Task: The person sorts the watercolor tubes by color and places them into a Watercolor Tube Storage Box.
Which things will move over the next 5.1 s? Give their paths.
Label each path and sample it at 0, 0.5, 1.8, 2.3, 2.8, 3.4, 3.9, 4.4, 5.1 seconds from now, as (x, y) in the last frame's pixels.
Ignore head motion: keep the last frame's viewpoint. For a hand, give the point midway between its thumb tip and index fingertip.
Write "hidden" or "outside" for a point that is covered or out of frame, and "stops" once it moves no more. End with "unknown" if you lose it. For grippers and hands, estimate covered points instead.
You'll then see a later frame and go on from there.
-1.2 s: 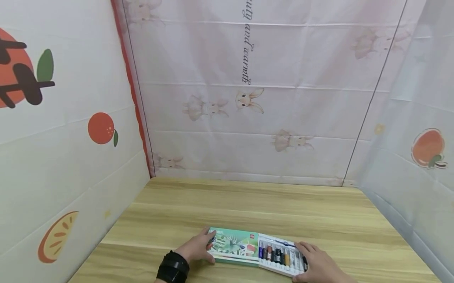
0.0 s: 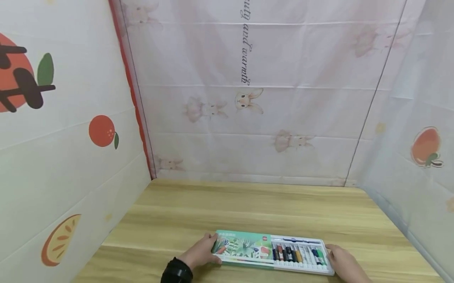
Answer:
white tray of watercolor tubes: (302, 255) (304, 256) (295, 255) (292, 254) (288, 254) (286, 253) stops
right hand: (323, 252) (327, 254) (316, 251) (313, 251) (308, 250) (303, 250) (298, 249) (295, 249) (291, 249)

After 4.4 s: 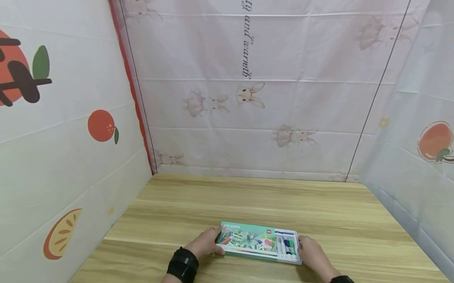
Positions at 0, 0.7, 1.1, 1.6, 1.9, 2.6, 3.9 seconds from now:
right hand: (296, 243) (292, 243) (289, 243) (287, 243) (285, 242) (279, 242) (267, 242)

